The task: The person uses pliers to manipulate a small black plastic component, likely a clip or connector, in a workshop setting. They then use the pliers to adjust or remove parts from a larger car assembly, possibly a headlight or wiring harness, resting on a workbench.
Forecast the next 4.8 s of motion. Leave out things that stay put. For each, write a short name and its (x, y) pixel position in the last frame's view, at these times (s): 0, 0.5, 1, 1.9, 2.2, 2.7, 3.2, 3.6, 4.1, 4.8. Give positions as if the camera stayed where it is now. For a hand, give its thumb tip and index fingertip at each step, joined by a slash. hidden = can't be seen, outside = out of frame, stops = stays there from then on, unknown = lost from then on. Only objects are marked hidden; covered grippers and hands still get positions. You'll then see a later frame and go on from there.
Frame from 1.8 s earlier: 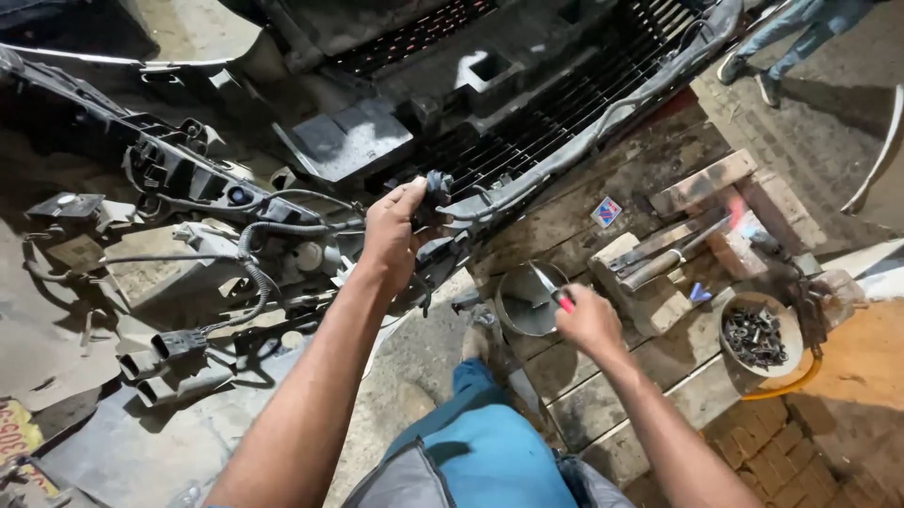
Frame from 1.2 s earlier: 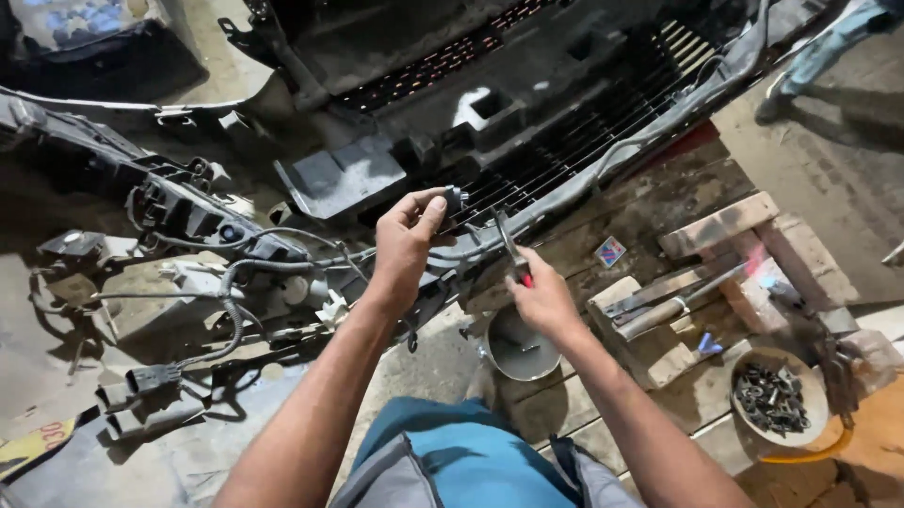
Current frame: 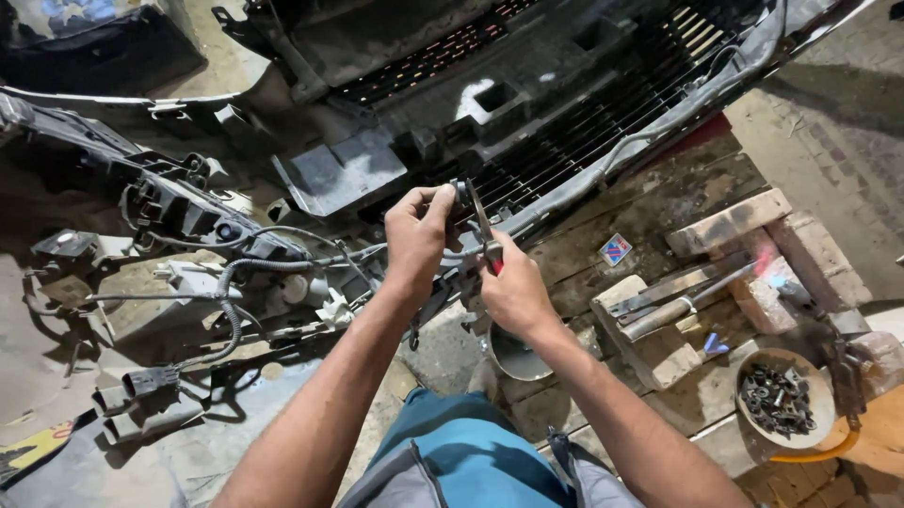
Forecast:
red-handled needle-nose pliers: (492, 248) (495, 250) (500, 252) (544, 345) (544, 358) stops
small black plastic connector: (458, 195) (463, 196) (467, 196) (473, 225) (487, 226) (468, 220) (472, 216) (475, 223) stops
left hand: (450, 187)/(456, 193) (462, 195)/(459, 182) (463, 194)/(464, 186) (469, 217)/(473, 221) (479, 218)/(483, 219) (464, 213)/(468, 209) (468, 210)/(468, 206) (473, 212)/(476, 207) (470, 213)/(474, 216) (474, 214)/(474, 220)
right hand: (469, 261)/(471, 232) (473, 253)/(474, 230) (477, 261)/(482, 231) (541, 362)/(555, 353) (522, 242)/(520, 260) (473, 208)/(478, 214) (469, 213)/(475, 215) (477, 207)/(475, 225) (474, 233)/(479, 214) (493, 236)/(481, 218)

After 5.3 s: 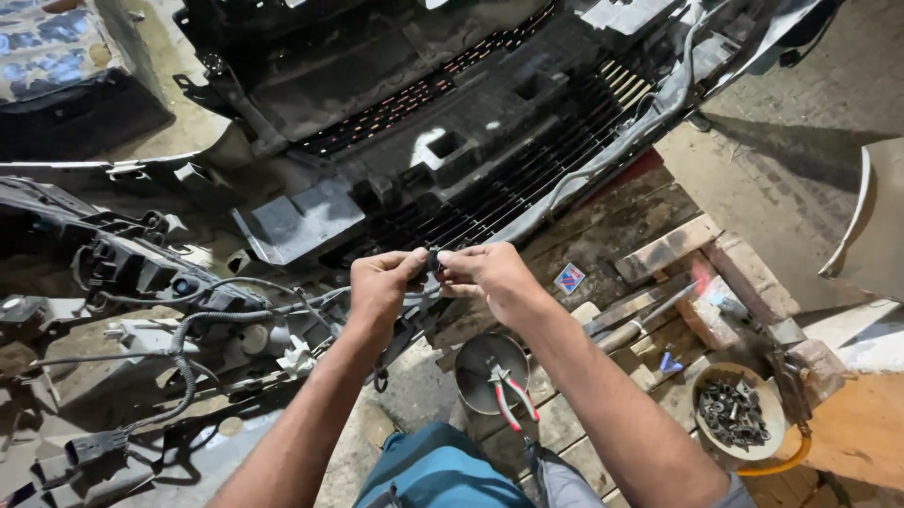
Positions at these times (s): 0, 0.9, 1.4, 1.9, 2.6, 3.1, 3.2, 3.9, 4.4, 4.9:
red-handled needle-nose pliers: (506, 389) (506, 389) (506, 389) (506, 389) (506, 389) (506, 389) (506, 389) (502, 384) (510, 352) (503, 319)
small black plastic connector: (431, 262) (438, 253) (440, 257) (441, 256) (432, 259) (443, 275) (447, 272) (417, 273) (422, 278) (423, 278)
left hand: (426, 252)/(427, 255) (438, 255)/(431, 245) (440, 261)/(434, 245) (441, 261)/(437, 246) (432, 259)/(429, 249) (439, 283)/(437, 262) (440, 282)/(439, 265) (418, 266)/(422, 257) (426, 285)/(423, 265) (429, 286)/(420, 267)
right hand: (437, 255)/(441, 264) (447, 243)/(448, 247) (443, 250)/(440, 260) (451, 252)/(447, 264) (436, 273)/(441, 253) (451, 262)/(437, 255) (454, 258)/(437, 255) (496, 386)/(517, 373) (501, 364)/(518, 366) (515, 343)/(503, 342)

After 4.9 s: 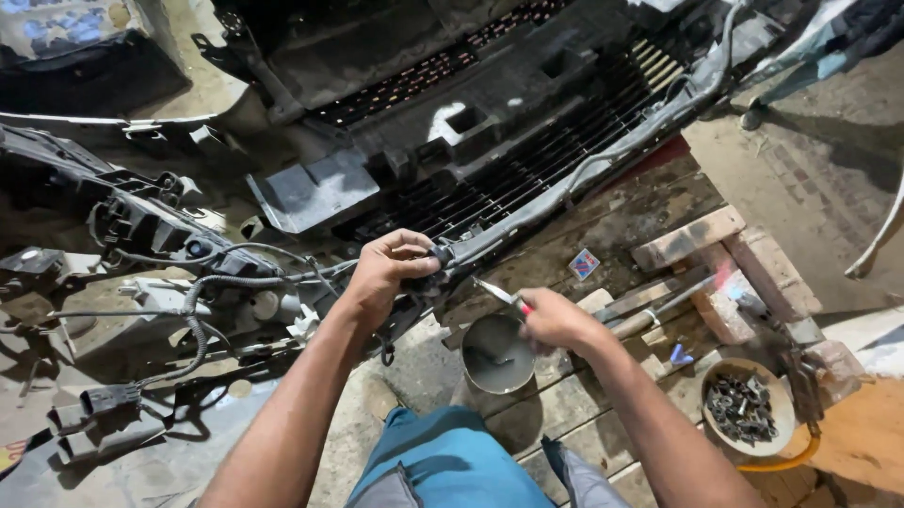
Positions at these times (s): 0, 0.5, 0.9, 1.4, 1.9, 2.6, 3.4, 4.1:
red-handled needle-nose pliers: (517, 302) (494, 286) (491, 284) (481, 284) (484, 281) (477, 278) (474, 273) (481, 270)
small black plastic connector: (438, 257) (429, 250) (427, 249) (423, 244) (426, 250) (425, 247) stops
left hand: (444, 265)/(435, 245) (439, 262)/(434, 239) (436, 258)/(434, 240) (424, 250)/(417, 235) (433, 255)/(437, 243) (427, 252)/(420, 237) stops
right hand: (527, 328)/(515, 327) (485, 307)/(471, 271) (479, 307)/(466, 287) (467, 303)/(456, 287) (479, 303)/(465, 290) (467, 304)/(455, 290) (461, 293)/(454, 285) (470, 294)/(475, 299)

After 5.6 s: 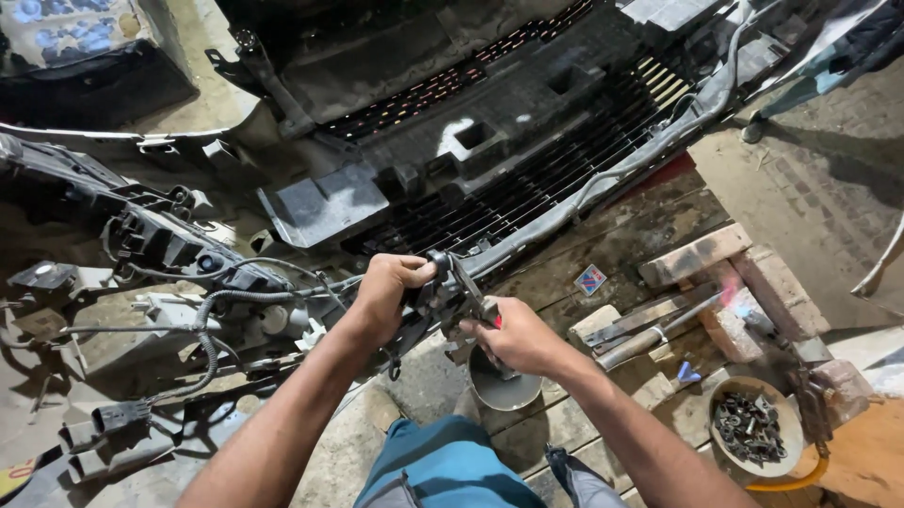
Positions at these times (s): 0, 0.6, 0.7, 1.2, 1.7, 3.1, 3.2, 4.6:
red-handled needle-nose pliers: (487, 313) (496, 306) (497, 309) (488, 308) (492, 308) (488, 295) (489, 298) (482, 292)
right hand: (462, 323)/(480, 342) (473, 321)/(493, 345) (473, 326)/(495, 349) (462, 323)/(484, 343) (468, 318)/(487, 342) (465, 310)/(477, 328) (466, 312)/(479, 335) (460, 299)/(474, 309)

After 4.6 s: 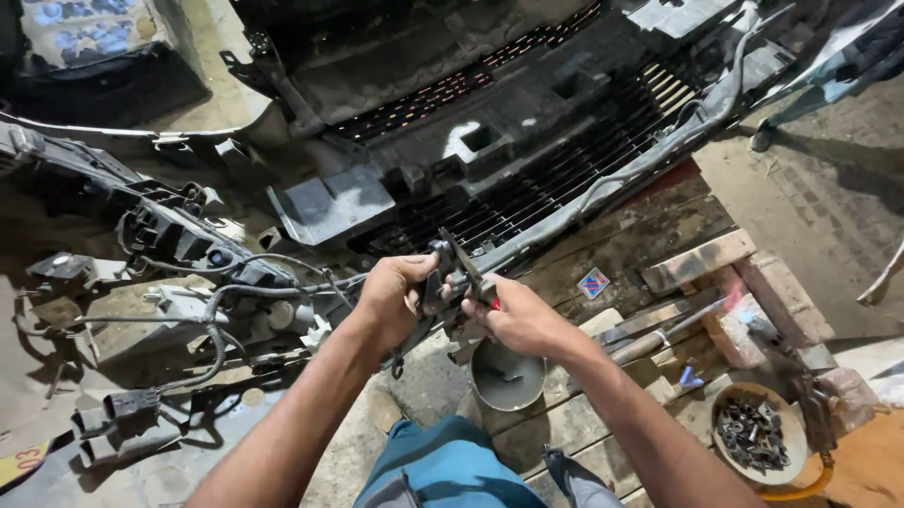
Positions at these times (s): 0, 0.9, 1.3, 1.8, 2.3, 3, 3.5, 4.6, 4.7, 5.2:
red-handled needle-nose pliers: (486, 292) (496, 287) (498, 293) (496, 290) (494, 286) (495, 288) (490, 285) (501, 285) (502, 284) (485, 282)
small black plastic connector: (439, 260) (447, 258) (448, 258) (448, 255) (443, 257) (444, 254) (437, 249) (454, 243) (452, 240) (445, 230)
left hand: (443, 259)/(449, 262) (445, 265)/(444, 247) (441, 268)/(440, 253) (445, 263)/(443, 249) (445, 259)/(450, 260) (446, 259)/(448, 250) (441, 252)/(448, 255) (449, 259)/(454, 230) (448, 250)/(446, 222) (451, 234)/(441, 229)

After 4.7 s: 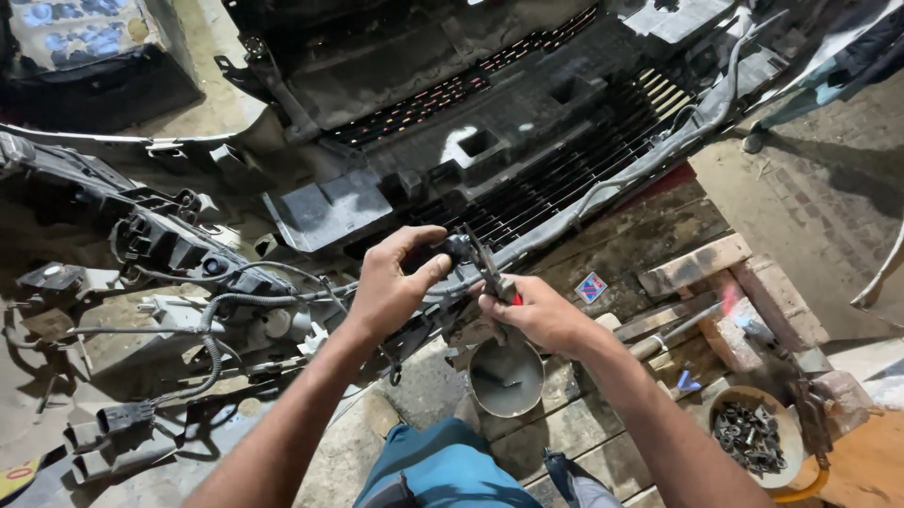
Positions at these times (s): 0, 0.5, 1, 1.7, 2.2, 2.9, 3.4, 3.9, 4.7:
red-handled needle-nose pliers: (501, 291) (484, 289) (475, 293) (471, 296) (467, 311) (465, 311) (476, 305) (524, 381) (536, 399)
small black plastic connector: (451, 247) (444, 237) (432, 247) (440, 250) (440, 264) (431, 266) (443, 269) (453, 275) (463, 276)
left hand: (447, 258)/(445, 229) (450, 241)/(439, 236) (445, 258)/(430, 239) (448, 259)/(441, 248) (443, 281)/(429, 274) (440, 273)/(423, 272) (442, 263)/(443, 282) (456, 288)/(461, 276) (464, 289)/(462, 266)
right hand: (476, 298)/(484, 316) (471, 304)/(475, 302) (459, 315)/(461, 309) (458, 309)/(460, 307) (449, 331)/(452, 340) (450, 326)/(458, 326) (458, 308)/(461, 322) (531, 389)/(537, 382) (478, 285)/(483, 276)

